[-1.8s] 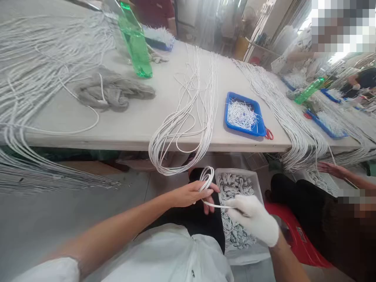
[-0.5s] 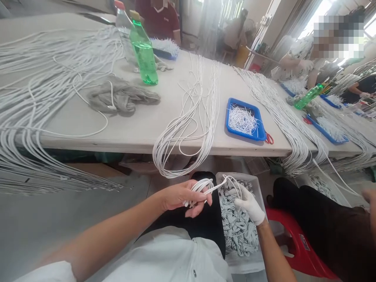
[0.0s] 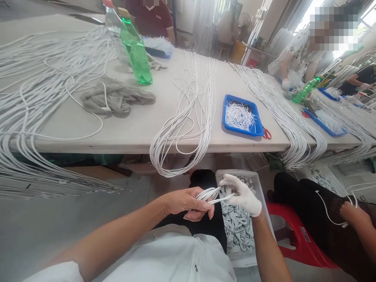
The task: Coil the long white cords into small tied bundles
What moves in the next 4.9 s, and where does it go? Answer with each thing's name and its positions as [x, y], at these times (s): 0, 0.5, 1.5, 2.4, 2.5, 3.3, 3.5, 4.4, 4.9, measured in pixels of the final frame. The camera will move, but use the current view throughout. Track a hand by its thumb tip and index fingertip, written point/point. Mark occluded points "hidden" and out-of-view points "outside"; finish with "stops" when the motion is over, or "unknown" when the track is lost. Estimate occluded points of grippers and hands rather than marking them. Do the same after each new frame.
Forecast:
white cord coil: [209, 195] [208, 194] [204, 195] [202, 192] [202, 192] [201, 193] stops
left hand: [210, 208]/[210, 219] [209, 204]/[209, 213] [205, 197]/[206, 206] [206, 199]/[207, 208] [206, 200]/[207, 209] [207, 200]/[206, 211] [207, 201]/[205, 211] stops
right hand: [226, 202]/[224, 178] [214, 194]/[214, 198] [213, 198]/[215, 200] [212, 194]/[209, 187] [213, 195]/[207, 189] [211, 186]/[208, 190] [212, 188]/[208, 192] [210, 189]/[207, 192] [210, 191]/[207, 193]

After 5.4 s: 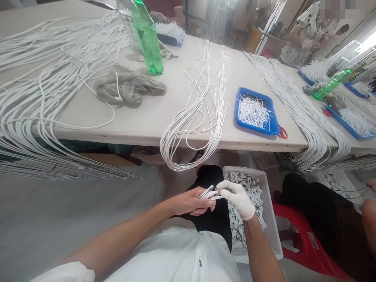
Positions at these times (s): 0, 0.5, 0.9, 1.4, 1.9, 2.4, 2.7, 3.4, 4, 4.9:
white cord coil: [210, 194] [209, 195] [208, 194] [209, 195] [209, 193] [211, 195] [211, 195] [211, 194] [211, 197] [202, 187]
left hand: [215, 203]/[213, 213] [215, 203]/[212, 212] [215, 202]/[212, 211] [215, 201]/[211, 209] [216, 201]/[212, 213] [217, 203]/[211, 214] [218, 202]/[212, 214] [217, 201]/[212, 213] [220, 206]/[214, 218] [205, 192]/[202, 204]
right hand: [221, 190]/[217, 191] [222, 191]/[219, 195] [221, 192]/[219, 196] [220, 194]/[216, 195] [218, 191]/[220, 197] [223, 190]/[221, 201] [222, 193]/[220, 202] [221, 193]/[220, 200] [219, 190]/[220, 201] [214, 179]/[212, 189]

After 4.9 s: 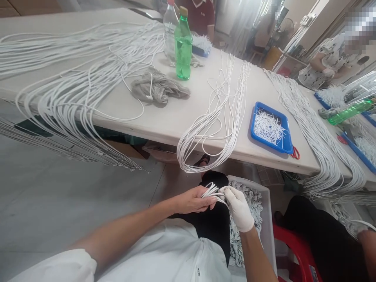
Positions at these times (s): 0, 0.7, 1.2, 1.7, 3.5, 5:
white cord coil: [213, 193] [171, 150] [155, 126] [169, 116] hidden [165, 116]
gray rag: [157, 87] [157, 87] [161, 87] [166, 96] stops
left hand: [218, 199]/[212, 210] [172, 148]/[175, 163] [157, 123]/[166, 137] [176, 117]/[174, 128] unknown
right hand: [226, 187]/[222, 197] [181, 112]/[181, 114] [183, 85]/[180, 81] [185, 106]/[182, 103] [173, 103]/[177, 107] [168, 102]/[172, 105]

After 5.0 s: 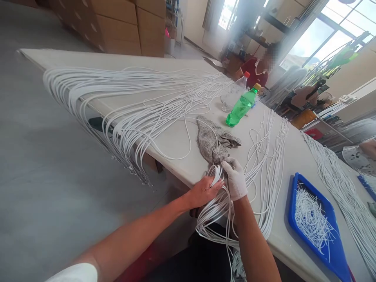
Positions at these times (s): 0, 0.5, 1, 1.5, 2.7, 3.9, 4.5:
left hand: [225, 183]/[216, 192] [226, 183]/[214, 192] [226, 186]/[217, 196] [225, 185]/[215, 193] [226, 187]/[215, 195] [226, 191]/[216, 198] [225, 193]/[215, 199]
right hand: [224, 162]/[224, 163] [226, 173]/[224, 172] [227, 164]/[226, 165] [233, 174]/[228, 171] [228, 168]/[227, 180] unknown

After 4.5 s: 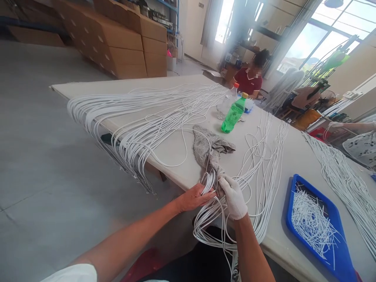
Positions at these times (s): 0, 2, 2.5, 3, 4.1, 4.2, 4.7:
white cord coil: [209, 184] [207, 183] [211, 190] [228, 258] outside outside outside
left hand: [216, 195]/[207, 201] [217, 194]/[211, 202] [219, 198]/[214, 207] [226, 277]/outside outside outside outside
right hand: [221, 178]/[221, 189] [220, 158]/[220, 164] [219, 208]/[211, 177] [233, 252]/[225, 235] outside outside/[270, 280] outside

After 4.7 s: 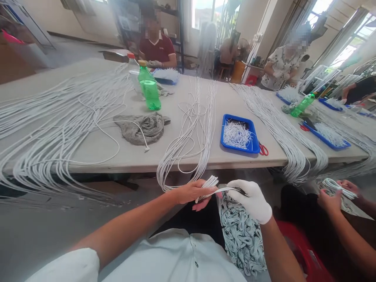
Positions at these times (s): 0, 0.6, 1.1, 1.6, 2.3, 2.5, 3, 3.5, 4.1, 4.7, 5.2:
white cord coil: [210, 186] [217, 185] [211, 185] [215, 187] [218, 192] [208, 173] [218, 194] [213, 194] [210, 199] [208, 196] [209, 200]
left hand: [216, 191]/[222, 200] [223, 192]/[223, 203] [214, 179]/[217, 185] unknown
right hand: [229, 190]/[226, 187] [238, 192]/[233, 188] [231, 204]/[228, 206] [235, 201]/[231, 201] [242, 188]/[238, 186] [225, 200]/[225, 202] [224, 200]/[222, 182] [219, 202]/[216, 178] [213, 197]/[208, 184] [212, 192]/[211, 180] [217, 197]/[207, 187]

